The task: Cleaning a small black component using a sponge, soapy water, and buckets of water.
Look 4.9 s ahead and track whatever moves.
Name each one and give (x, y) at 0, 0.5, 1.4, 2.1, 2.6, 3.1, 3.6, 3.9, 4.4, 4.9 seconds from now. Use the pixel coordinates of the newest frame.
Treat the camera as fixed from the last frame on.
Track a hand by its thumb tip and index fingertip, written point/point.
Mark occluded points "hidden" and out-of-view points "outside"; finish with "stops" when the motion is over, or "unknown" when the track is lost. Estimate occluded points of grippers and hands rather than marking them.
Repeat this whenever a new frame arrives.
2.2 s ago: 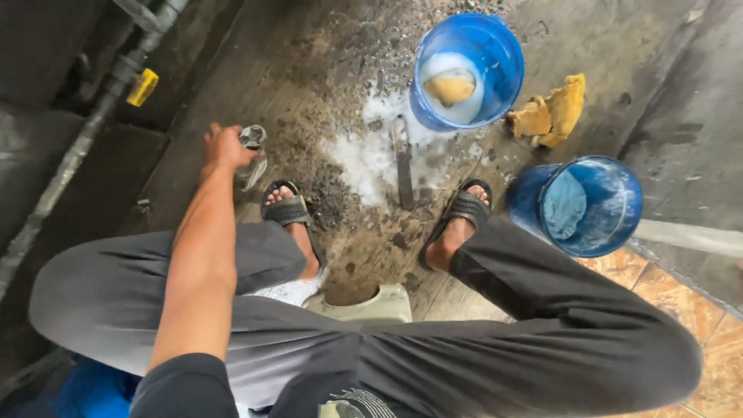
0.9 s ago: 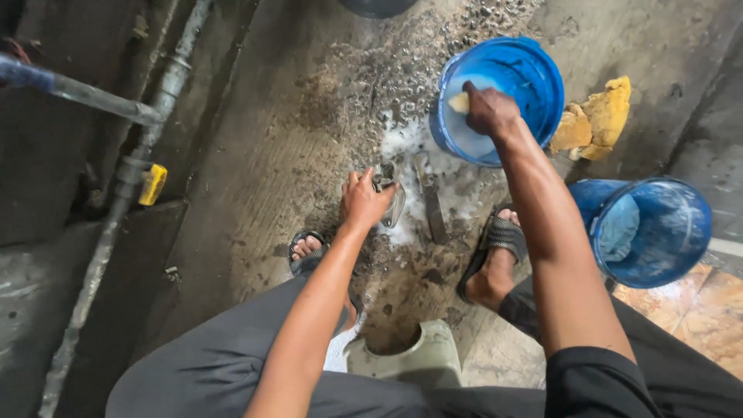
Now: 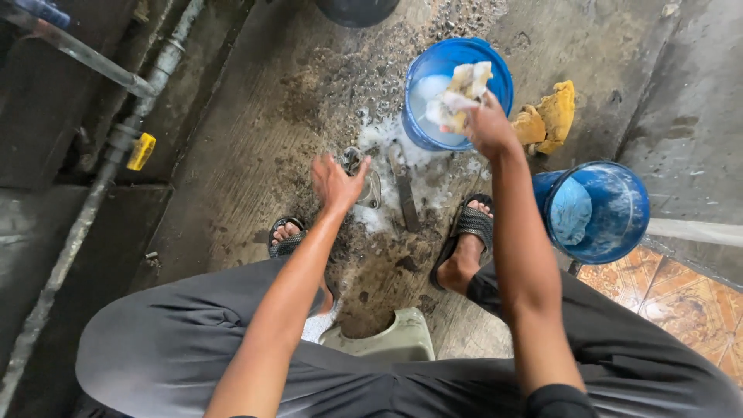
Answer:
small black and metal component: (360, 175) (346, 197) stops
soapy yellow sponge: (461, 95) (397, 141) (386, 137) (391, 140) (396, 143) (395, 143) (396, 143) (396, 143) (397, 144) (407, 145)
left hand: (369, 159)/(331, 153) (396, 141)/(392, 144) (379, 141)/(386, 137) (388, 141)/(392, 140) (390, 141)/(397, 141) (389, 141)/(397, 139) (390, 141)/(397, 140) (390, 141)/(398, 142) (393, 143)/(389, 146) (375, 136)/(401, 139)
right hand: (454, 110)/(455, 85) (405, 166)/(424, 137) (421, 176)/(424, 171) (418, 177)/(426, 172) (421, 178)/(430, 174) (420, 176)/(430, 170) (420, 178)/(430, 179) (425, 179)/(431, 173) (425, 175)/(430, 176) (427, 173)/(451, 154)

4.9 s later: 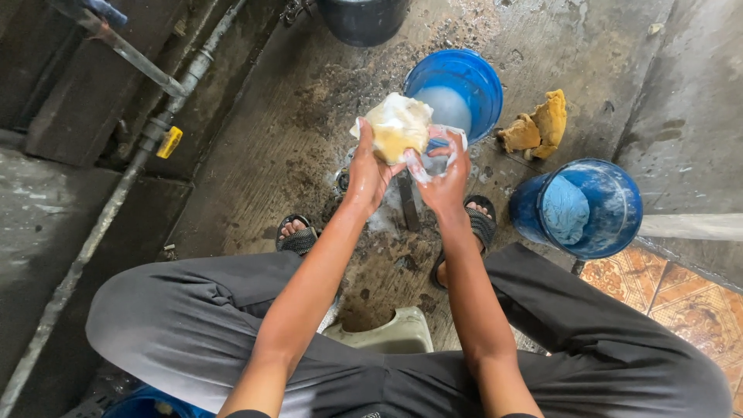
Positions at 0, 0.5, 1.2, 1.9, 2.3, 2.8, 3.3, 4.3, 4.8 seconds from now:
small black and metal component: (342, 181) (342, 181) (342, 181) (342, 181) (342, 181) (342, 181) (342, 181) (356, 155) (353, 155)
soapy yellow sponge: (395, 127) (398, 123) (391, 124) (394, 138) (395, 140) (396, 137) (408, 144) (374, 183) (370, 193)
left hand: (364, 113)/(390, 123) (389, 127)/(402, 142) (377, 120)/(386, 129) (371, 118)/(382, 138) (373, 124)/(386, 139) (373, 125)/(383, 134) (389, 136)/(391, 142) (366, 152)/(357, 146) (361, 151)/(356, 143)
right hand: (413, 151)/(434, 134) (413, 141)/(421, 134) (430, 141)/(436, 144) (411, 146)/(418, 143) (414, 157)/(427, 141) (415, 159)/(429, 137) (398, 164)/(424, 120) (367, 186)/(376, 177) (364, 200)/(369, 190)

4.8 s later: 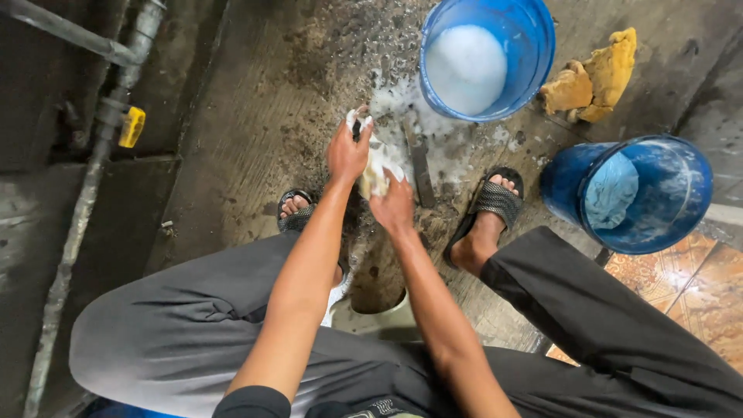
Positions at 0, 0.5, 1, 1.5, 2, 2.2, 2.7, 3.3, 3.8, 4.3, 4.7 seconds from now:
small black and metal component: (359, 131) (359, 127) (358, 135) (355, 142) (360, 146) (352, 138) (364, 143) (360, 143) (368, 144) (365, 140) (371, 139)
soapy yellow sponge: (381, 171) (387, 164) (389, 156) (379, 162) (377, 183) (377, 148) (388, 181) (383, 157) (385, 186) (384, 167) (396, 181)
left hand: (369, 122)/(363, 109) (370, 114)/(357, 107) (352, 119)/(347, 110) (331, 128)/(339, 120) (336, 128)/(345, 121) (345, 125)/(352, 121) (354, 120)/(358, 118) (357, 136)/(351, 116) (360, 134)/(349, 113) (360, 132)/(350, 112) (358, 127)/(335, 121)
right hand: (374, 179)/(379, 166) (385, 181)/(389, 167) (382, 169)/(383, 148) (382, 175)/(391, 160) (375, 202)/(381, 176) (369, 165)/(377, 141) (392, 198)/(394, 175) (377, 164)/(387, 147) (394, 195)/(389, 177) (377, 174)/(379, 164) (391, 182)/(398, 173)

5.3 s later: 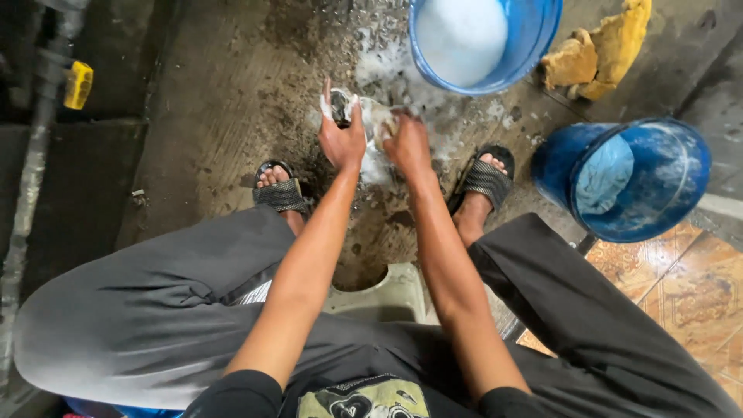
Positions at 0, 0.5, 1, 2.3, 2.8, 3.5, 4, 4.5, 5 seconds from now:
small black and metal component: (352, 113) (350, 110) (351, 117) (350, 116) (343, 115) (365, 115) (362, 101) (357, 95) (367, 105)
soapy yellow sponge: (388, 125) (375, 108) (351, 88) (368, 102) (354, 97) (403, 156) (402, 133) (381, 116) (365, 157)
left hand: (355, 101)/(324, 79) (352, 99)/(321, 75) (338, 103)/(323, 84) (349, 116)/(320, 78) (347, 114)/(324, 87) (357, 116)/(327, 87) (369, 102)/(348, 95) (366, 93)/(337, 68) (369, 91)/(338, 68)
right hand: (388, 128)/(393, 110) (375, 117)/(369, 98) (357, 96)/(351, 76) (372, 111)/(366, 103) (360, 104)/(358, 97) (395, 172)/(397, 160) (388, 159)/(386, 135) (381, 133)/(391, 118) (366, 161)/(376, 150)

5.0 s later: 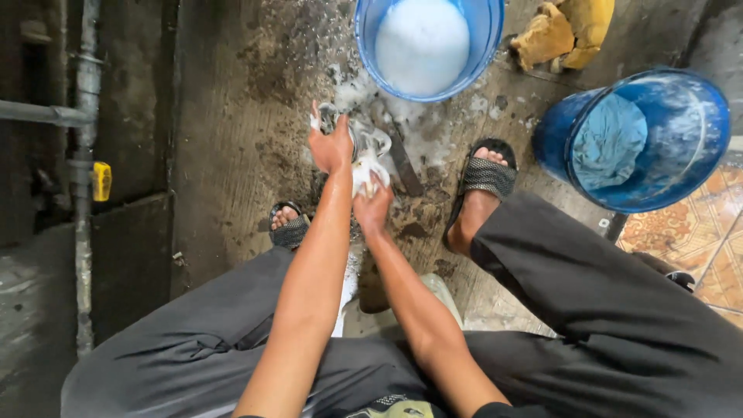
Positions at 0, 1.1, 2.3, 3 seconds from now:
small black and metal component: (347, 128) (344, 123) (360, 143) (358, 150)
soapy yellow sponge: (368, 174) (378, 138) (431, 22) (431, 22)
left hand: (344, 114)/(312, 101) (345, 111)/(314, 105) (348, 125)/(316, 110) (352, 134)/(318, 107)
right hand: (363, 179)/(370, 166) (374, 150)/(381, 133) (404, 184)/(417, 171) (416, 181)/(420, 178)

